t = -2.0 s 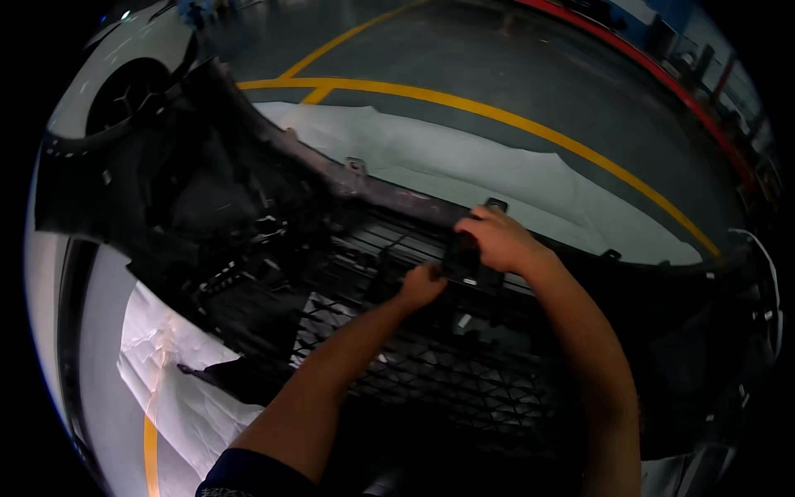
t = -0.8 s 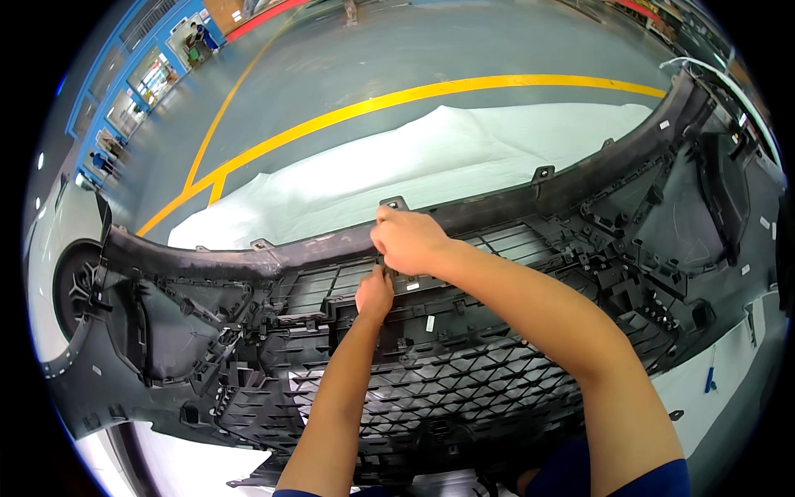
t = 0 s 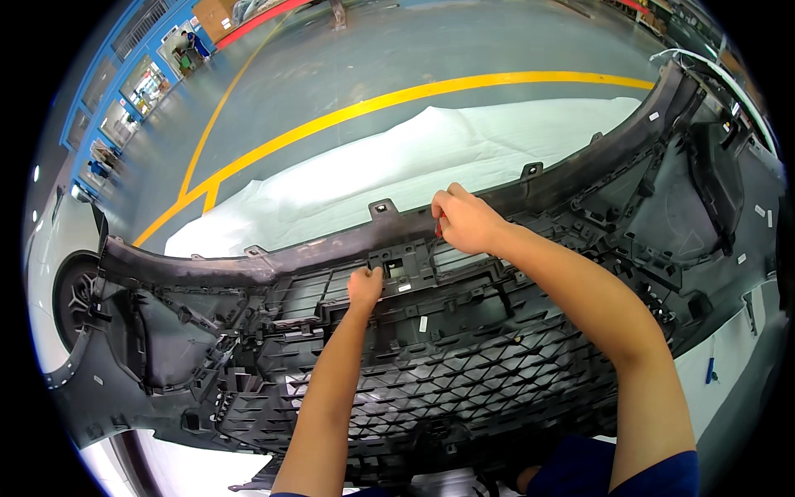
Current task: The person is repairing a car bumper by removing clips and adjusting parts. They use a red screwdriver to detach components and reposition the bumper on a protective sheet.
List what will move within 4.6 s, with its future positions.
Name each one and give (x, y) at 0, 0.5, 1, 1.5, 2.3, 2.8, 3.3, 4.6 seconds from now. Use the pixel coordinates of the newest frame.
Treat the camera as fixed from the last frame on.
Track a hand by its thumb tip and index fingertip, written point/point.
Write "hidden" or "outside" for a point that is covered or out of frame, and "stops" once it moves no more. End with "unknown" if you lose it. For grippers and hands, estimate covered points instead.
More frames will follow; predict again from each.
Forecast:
red-handled screwdriver: (439, 232) (435, 237) (434, 235) (433, 238) (432, 242) (416, 254) (418, 256) (421, 250)
left hand: (375, 271)/(374, 281) (386, 280)/(391, 282) (387, 284)/(392, 287) (393, 289)/(396, 290) (435, 277)/(428, 274) (434, 267)/(430, 264) stops
right hand: (449, 223)/(440, 215) (445, 225)/(436, 218) (446, 224)/(437, 217) (411, 259)/(410, 248) (424, 236)/(443, 228) (414, 244)/(422, 232) (434, 250)/(428, 244) (426, 241)/(425, 233)

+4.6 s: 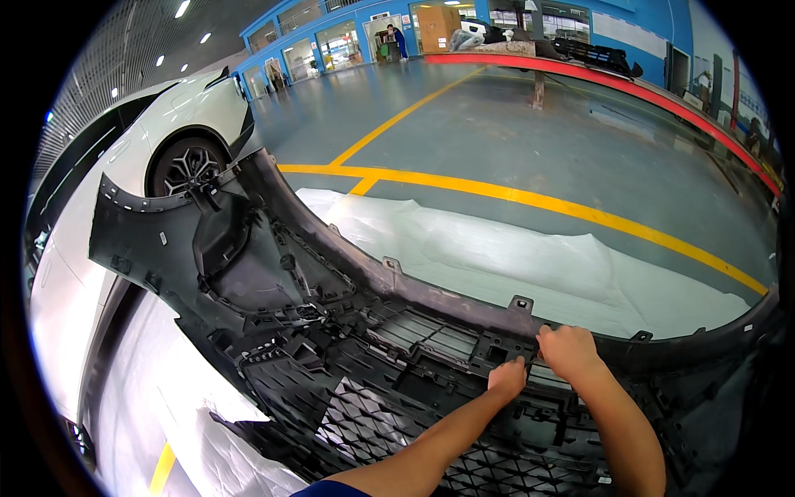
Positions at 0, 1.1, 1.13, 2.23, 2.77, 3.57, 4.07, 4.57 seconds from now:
red-handled screwdriver: (538, 355) hidden hidden hidden (560, 356) (543, 404) (493, 414) (466, 397)
left hand: (526, 368)/(519, 366) (524, 368)/(515, 365) (523, 368)/(514, 365) (504, 368)/(502, 363) (503, 378)/(495, 374) (334, 431)/(348, 438) outside outside
right hand: (546, 351)/(549, 344) (538, 347)/(545, 338) (537, 347)/(545, 339) (526, 358)/(527, 344) (602, 328)/(603, 324) (569, 379)/(565, 384) (524, 380)/(517, 394) (485, 379)/(483, 379)

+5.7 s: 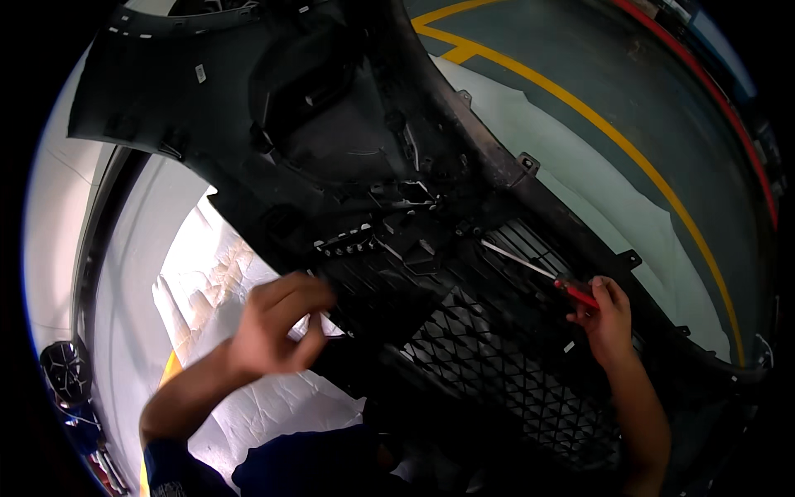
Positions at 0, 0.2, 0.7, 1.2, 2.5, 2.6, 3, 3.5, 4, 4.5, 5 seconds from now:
red-handled screwdriver: (550, 277) (539, 272) (493, 235) (489, 234) (466, 196) (472, 199) (459, 197) (460, 194) (463, 197) (443, 198) (450, 197)
left hand: (327, 305)/(336, 292) (427, 195)/(431, 183) (443, 225)/(452, 225) (445, 228)/(452, 228) (462, 230)/(467, 226) (462, 231)/(467, 226) (461, 230)/(466, 226) (459, 228)/(465, 226) (460, 230)/(465, 228) (472, 227)/(478, 225) (471, 224)/(470, 222)
right hand: (595, 274)/(585, 274) (564, 275)/(554, 270) (507, 238)/(505, 236) (505, 235)/(504, 233) (477, 186)/(482, 185) (483, 197)/(489, 200) (471, 193)/(478, 187) (474, 187)/(480, 192) (472, 195)/(476, 186) (464, 198)/(451, 193) (461, 187)/(468, 184)

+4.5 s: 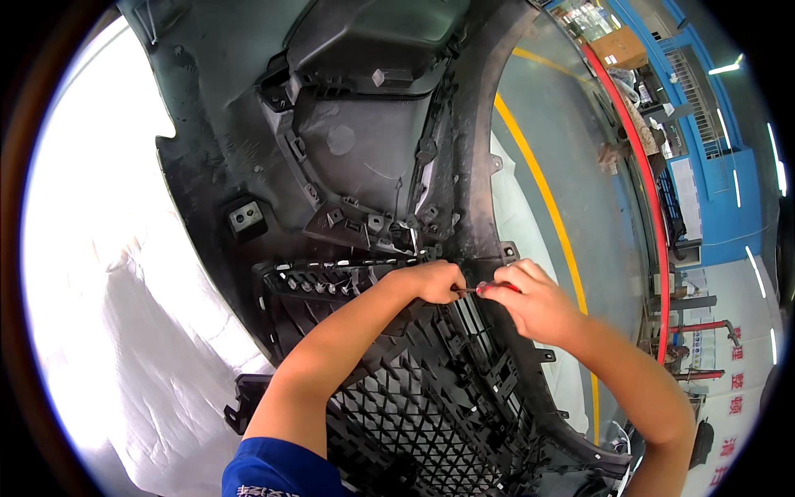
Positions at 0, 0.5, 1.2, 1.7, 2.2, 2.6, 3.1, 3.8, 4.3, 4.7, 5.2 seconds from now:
red-handled screwdriver: (479, 290) (482, 288) (486, 287) (485, 278) (507, 207) (476, 211) (472, 214) (473, 215) (469, 209) (463, 199) (449, 204)
left hand: (453, 298)/(456, 296) (456, 297)/(454, 292) (435, 293)/(436, 286) (437, 288)/(439, 285) (432, 229)/(423, 226) (405, 178)/(414, 177) (412, 206)/(420, 201) (411, 204)/(417, 200) (419, 229)/(418, 230) (423, 242)/(427, 236) (416, 231)/(418, 230)
right hand: (500, 301)/(491, 291) (501, 288)/(502, 284) (498, 288)/(503, 271) (519, 280)/(514, 280) (545, 205)/(546, 200) (510, 206)/(507, 196) (507, 210)/(504, 201) (507, 214)/(504, 207) (495, 196)/(504, 196) (495, 195)/(481, 184) (477, 208)/(464, 197)

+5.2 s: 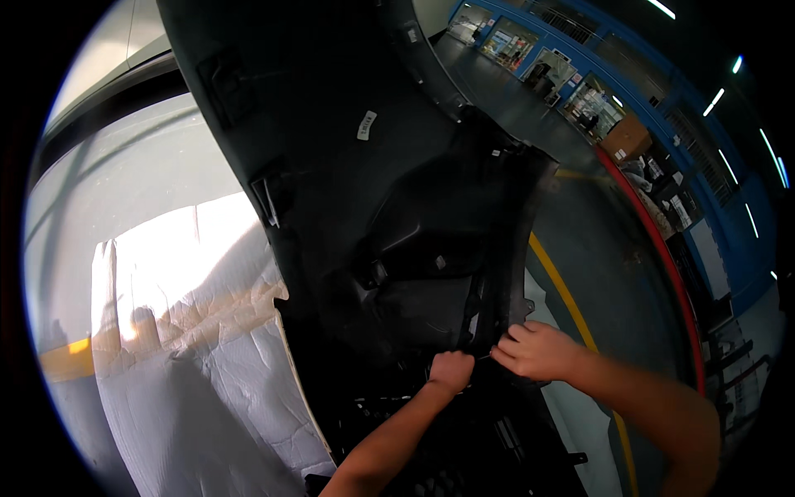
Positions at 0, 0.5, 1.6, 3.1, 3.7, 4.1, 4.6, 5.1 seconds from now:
right hand: (513, 355)/(503, 348) (514, 360)/(510, 348) (508, 351)/(511, 340) (523, 354)/(523, 355) (523, 350)/(525, 350) (521, 351)/(521, 343) (516, 353)/(515, 343) (511, 346)/(513, 339)

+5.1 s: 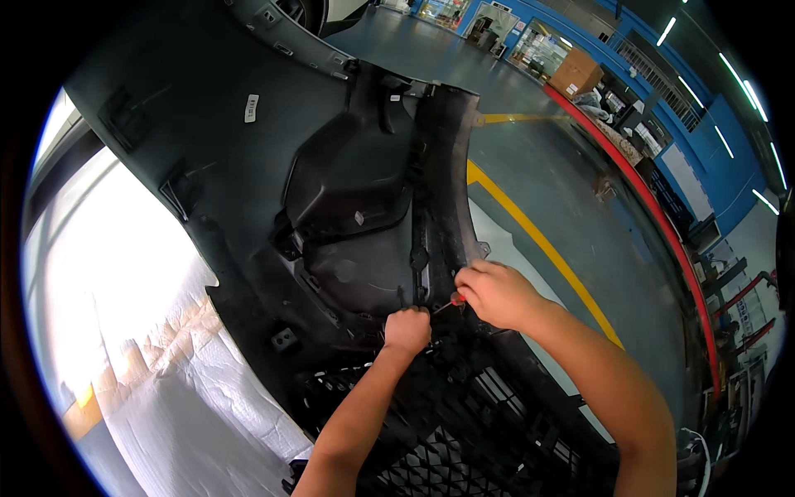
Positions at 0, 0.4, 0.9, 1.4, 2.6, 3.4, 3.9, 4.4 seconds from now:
red-handled screwdriver: (453, 301) (455, 308) (464, 329) hidden (733, 328) (673, 213) (688, 206) (536, 311)
left hand: (423, 322)/(418, 320) (424, 322)/(420, 319) (415, 321)/(412, 316) (390, 299)/(386, 306) unknown
right hand: (459, 290)/(462, 282) (456, 307)/(456, 286) (488, 346)/(471, 336) outside (744, 341)/(736, 342) (687, 216)/(680, 215) (692, 188)/(686, 192) (546, 294)/(536, 294)

